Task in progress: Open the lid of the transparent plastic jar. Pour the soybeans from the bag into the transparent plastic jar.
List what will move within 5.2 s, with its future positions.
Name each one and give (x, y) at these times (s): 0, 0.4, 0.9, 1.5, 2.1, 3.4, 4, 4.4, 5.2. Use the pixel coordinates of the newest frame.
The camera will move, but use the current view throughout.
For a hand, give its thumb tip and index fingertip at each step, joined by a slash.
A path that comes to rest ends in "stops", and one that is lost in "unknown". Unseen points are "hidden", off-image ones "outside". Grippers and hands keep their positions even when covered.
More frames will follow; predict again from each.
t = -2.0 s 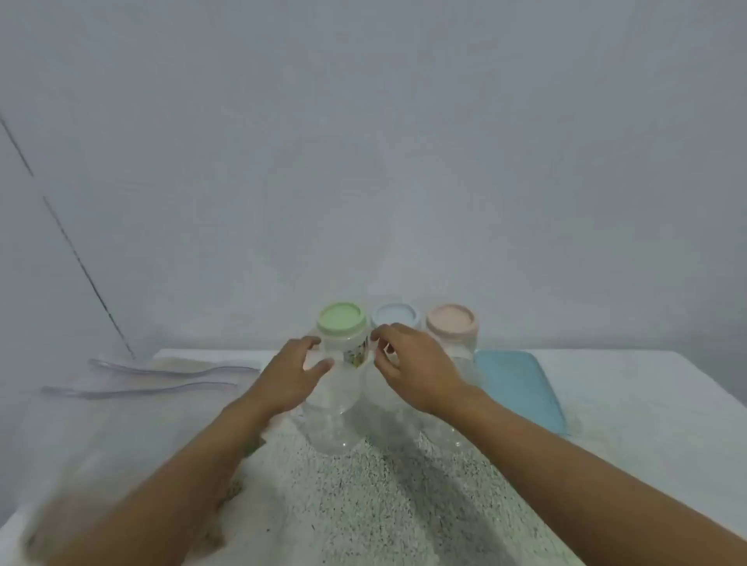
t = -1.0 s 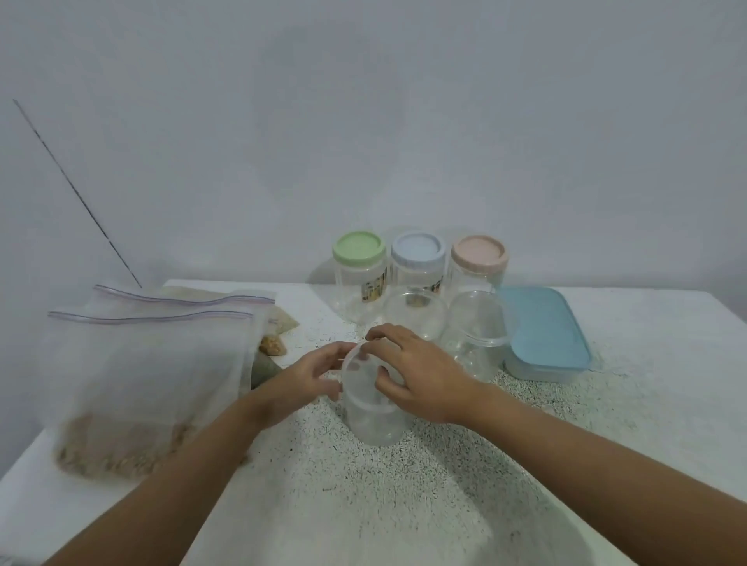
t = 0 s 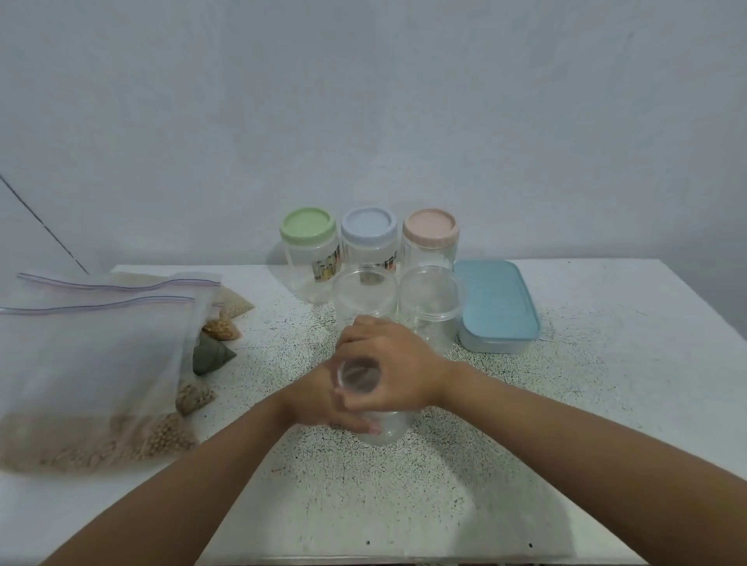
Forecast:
transparent plastic jar: (377, 406) (377, 405) (376, 405) (376, 403) (381, 396) (387, 380) stops
clear round jar lid: (371, 373) (373, 376) (372, 380) (374, 373) (403, 317) (473, 401) stops
zip bag of soybeans: (91, 387) (91, 387) (91, 387) (91, 387) (91, 387) (91, 387) (91, 387) (106, 392) (41, 393)
left hand: (379, 424)/(384, 366) (371, 422)/(389, 363) (380, 422)/(391, 364) (378, 426)/(384, 345) (377, 429)/(378, 347) (287, 366)/(297, 352) (60, 313)/(81, 302) (74, 307)/(88, 296) (8, 317)/(3, 321)
right hand: (332, 392)/(334, 370) (348, 406)/(334, 352) (352, 426)/(328, 367) (332, 401)/(334, 336) (391, 354)/(395, 286) (398, 320)/(402, 321) (151, 301)/(158, 303) (147, 306)/(155, 288) (94, 315)/(97, 316)

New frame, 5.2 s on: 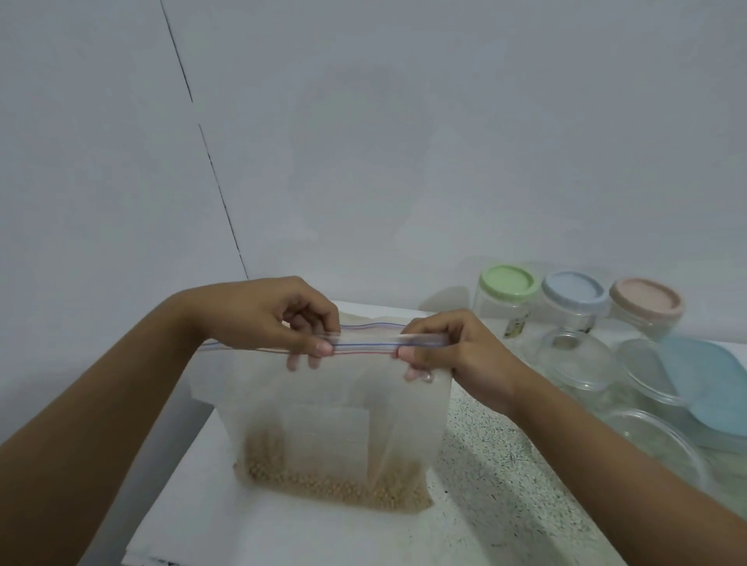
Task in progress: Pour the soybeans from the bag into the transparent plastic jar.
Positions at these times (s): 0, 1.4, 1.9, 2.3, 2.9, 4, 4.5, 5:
zip bag of soybeans: (330, 422) (510, 434) (500, 421) (509, 421) (498, 429) (560, 397) (535, 396) (518, 381)
left hand: (334, 348)/(330, 351) (528, 367)/(522, 371) (427, 338)/(431, 354) (469, 360)/(465, 374) (446, 326)/(459, 328) (471, 286)/(482, 294) (444, 310)/(448, 312) (414, 296)/(422, 302)
right hand: (399, 356)/(394, 356) (520, 370)/(510, 364) (582, 359)/(568, 345) (524, 327)/(523, 336) (487, 310)/(505, 322) (570, 251)/(576, 280) (573, 287)/(578, 307) (582, 284)/(576, 297)

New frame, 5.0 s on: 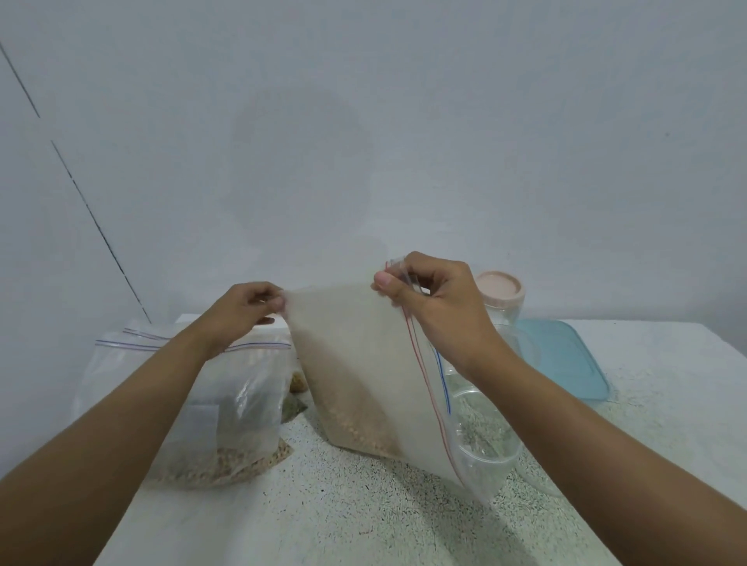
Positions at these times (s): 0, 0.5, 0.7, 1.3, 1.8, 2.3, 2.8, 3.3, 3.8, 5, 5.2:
zip bag of soybeans: (368, 373) (366, 360) (367, 336) (374, 299) (390, 298) (414, 311) (420, 302) (421, 310) (422, 306) stops
left hand: (282, 304)/(290, 309) (288, 279)/(300, 289) (290, 251)/(298, 257) (280, 203)/(290, 206) (290, 190)/(304, 198) (322, 191)/(333, 206) (325, 161)/(337, 179) (342, 161)/(349, 184) (341, 155)/(350, 177) (344, 153)/(351, 175) (346, 149)/(353, 168)
right hand: (385, 279)/(387, 291) (384, 264)/(384, 275) (394, 241)/(392, 254) (434, 199)/(429, 219) (482, 204)/(474, 213) (525, 237)/(512, 251) (546, 223)/(533, 243) (541, 241)/(540, 261) stops

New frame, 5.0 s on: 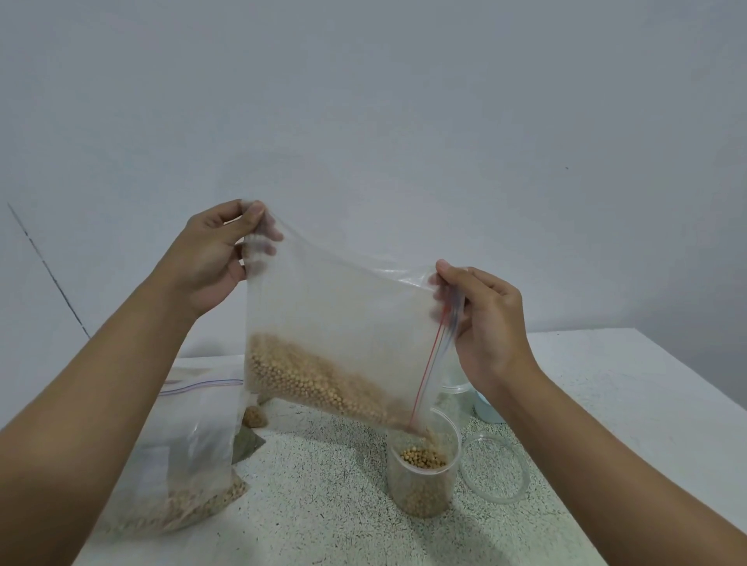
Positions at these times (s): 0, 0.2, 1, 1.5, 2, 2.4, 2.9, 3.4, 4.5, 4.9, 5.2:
left hand: (265, 206)/(273, 223) (265, 203)/(274, 218) (269, 198)/(276, 214) (271, 197)/(279, 215) (273, 196)/(281, 215) (273, 192)/(281, 211) (275, 189)/(283, 209) (276, 188)/(284, 208) (277, 184)/(286, 204) (279, 181)/(288, 202) (285, 184)/(290, 203)
right hand: (434, 268)/(437, 284) (436, 267)/(437, 283) (439, 269)/(442, 279) (440, 271)/(443, 279) (443, 272)/(444, 278) (442, 273)/(446, 277) (445, 273)/(448, 278) stops

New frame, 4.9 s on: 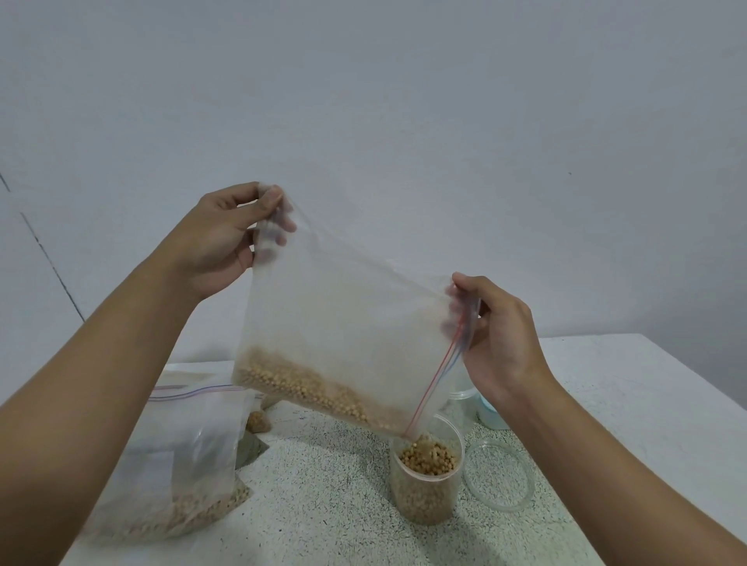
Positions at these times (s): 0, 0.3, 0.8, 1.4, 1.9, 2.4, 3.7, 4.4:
zip bag of soybeans: (345, 329) (347, 328) (350, 327) (354, 327) (354, 325) (357, 325) (359, 325) (366, 325)
left hand: (283, 190)/(291, 210) (288, 192)/(293, 211) (297, 188)/(303, 207) (302, 189)/(309, 210) (306, 183)/(313, 206) (310, 183)/(318, 204) (317, 184)/(322, 204) (329, 180)/(333, 202)
right hand: (451, 279)/(452, 283) (451, 281)/(454, 286) (456, 284)/(459, 288) (460, 287)/(464, 290) (460, 286)/(465, 291) (462, 287)/(467, 293) (465, 287)/(469, 294) (473, 288)/(476, 296)

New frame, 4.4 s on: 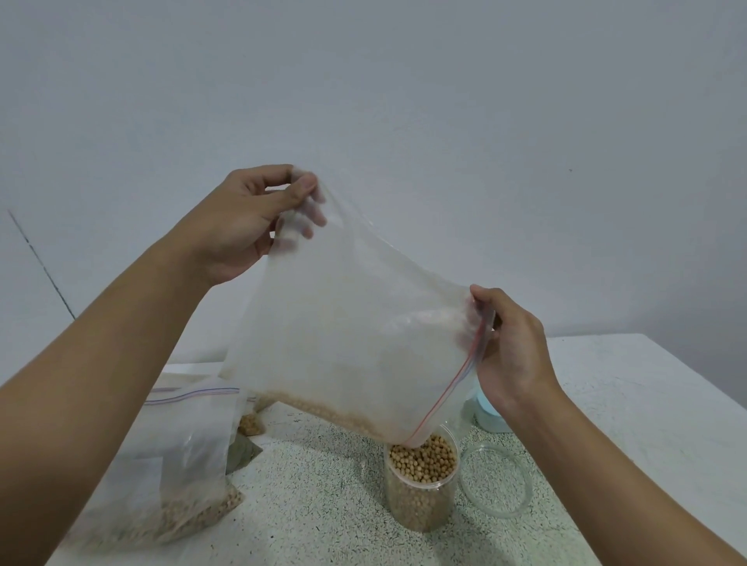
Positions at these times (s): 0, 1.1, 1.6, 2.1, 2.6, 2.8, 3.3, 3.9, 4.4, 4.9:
zip bag of soybeans: (356, 329) (365, 329) (362, 313) (368, 318) (362, 314) (362, 317) (372, 326) (396, 306) (402, 326) (402, 315)
left hand: (315, 179)/(320, 202) (354, 165)/(355, 193) (361, 152)/(359, 183) (376, 152)/(371, 182) (368, 155)/(364, 187) (367, 160)/(364, 192) (292, 280)/(306, 305) (296, 305)/(293, 320) (321, 285)/(325, 302) (307, 282)/(313, 302)
right hand: (468, 290)/(470, 298) (501, 287)/(507, 320) (515, 279)/(512, 309) (522, 279)/(514, 309) (515, 279)/(507, 311) (517, 283)/(509, 316) (514, 289)/(506, 318) (525, 292)/(515, 318) (522, 307)/(507, 330) (535, 302)/(520, 327)

